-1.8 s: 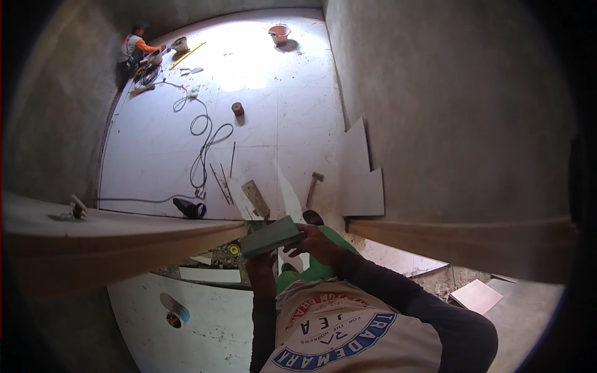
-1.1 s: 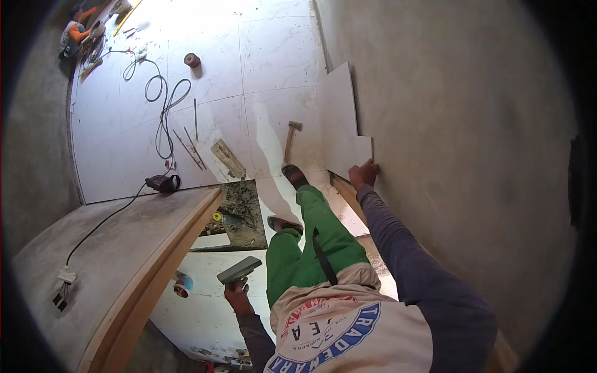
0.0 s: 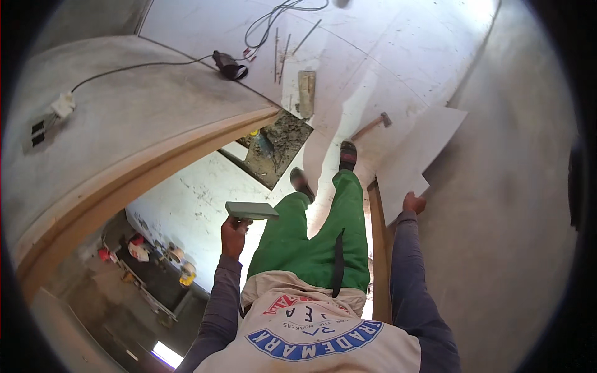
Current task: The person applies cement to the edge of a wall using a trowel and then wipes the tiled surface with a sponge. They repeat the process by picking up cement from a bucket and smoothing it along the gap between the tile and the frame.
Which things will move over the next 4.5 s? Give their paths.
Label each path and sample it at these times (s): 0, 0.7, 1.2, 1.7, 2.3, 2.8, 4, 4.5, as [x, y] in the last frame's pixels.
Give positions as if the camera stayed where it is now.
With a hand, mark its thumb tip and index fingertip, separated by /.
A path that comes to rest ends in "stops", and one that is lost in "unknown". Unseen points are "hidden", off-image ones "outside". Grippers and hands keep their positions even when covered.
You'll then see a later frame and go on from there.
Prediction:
green rectangular hand float: [251, 211] [254, 223] [260, 225] [261, 243] [251, 256] [255, 264] [257, 249] [265, 257]
large white notched tile: [416, 159] [419, 151] [381, 142] [322, 154] [297, 193] [287, 207] [300, 199] [281, 198]
left hand: [247, 219]/[246, 214] [250, 228]/[250, 225] [257, 229]/[258, 229] [258, 246]/[260, 247] [249, 260]/[251, 261] [254, 266]/[256, 266] [252, 252]/[256, 252] [264, 258]/[268, 259]
right hand: [411, 192]/[414, 200] [444, 162]/[449, 174] [416, 169]/[422, 172] [353, 174]/[365, 175] [318, 220]/[332, 220] [311, 246]/[320, 244] [334, 247]/[342, 245] [315, 234]/[325, 233]

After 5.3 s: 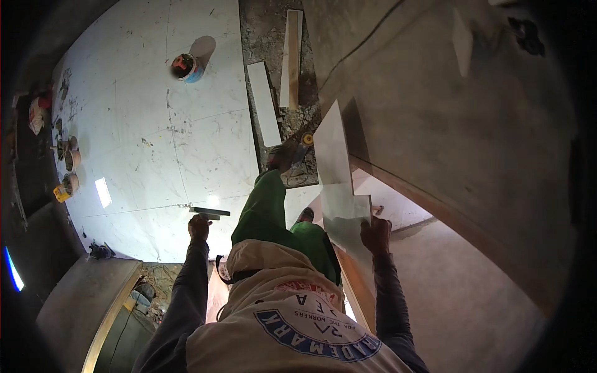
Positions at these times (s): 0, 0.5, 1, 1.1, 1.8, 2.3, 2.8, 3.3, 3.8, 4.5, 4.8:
green rectangular hand float: [210, 212] [212, 238] [214, 261] [215, 265] [218, 251] [218, 251] [228, 235] [229, 199] [248, 230] [317, 260] [321, 258]
large white notched tile: [340, 182] [332, 117] [318, 67] stops
left hand: [204, 215]/[206, 216] [207, 242]/[208, 240] [210, 264]/[211, 266] [210, 269]/[212, 269] [215, 257]/[217, 256] [215, 259]/[215, 257] [227, 240]/[226, 242] [224, 204]/[226, 206] [246, 239]/[246, 235] [311, 267]/[316, 265] [296, 266]/[303, 261]
right hand: [364, 221]/[367, 221] [355, 131]/[363, 140] [332, 63]/[341, 69] [330, 62]/[339, 68] [341, 88]/[349, 89] [345, 90]/[349, 88] [333, 147]/[345, 148] [345, 233]/[348, 236] [340, 249]/[340, 251] [329, 271]/[323, 262] [333, 266]/[329, 258]

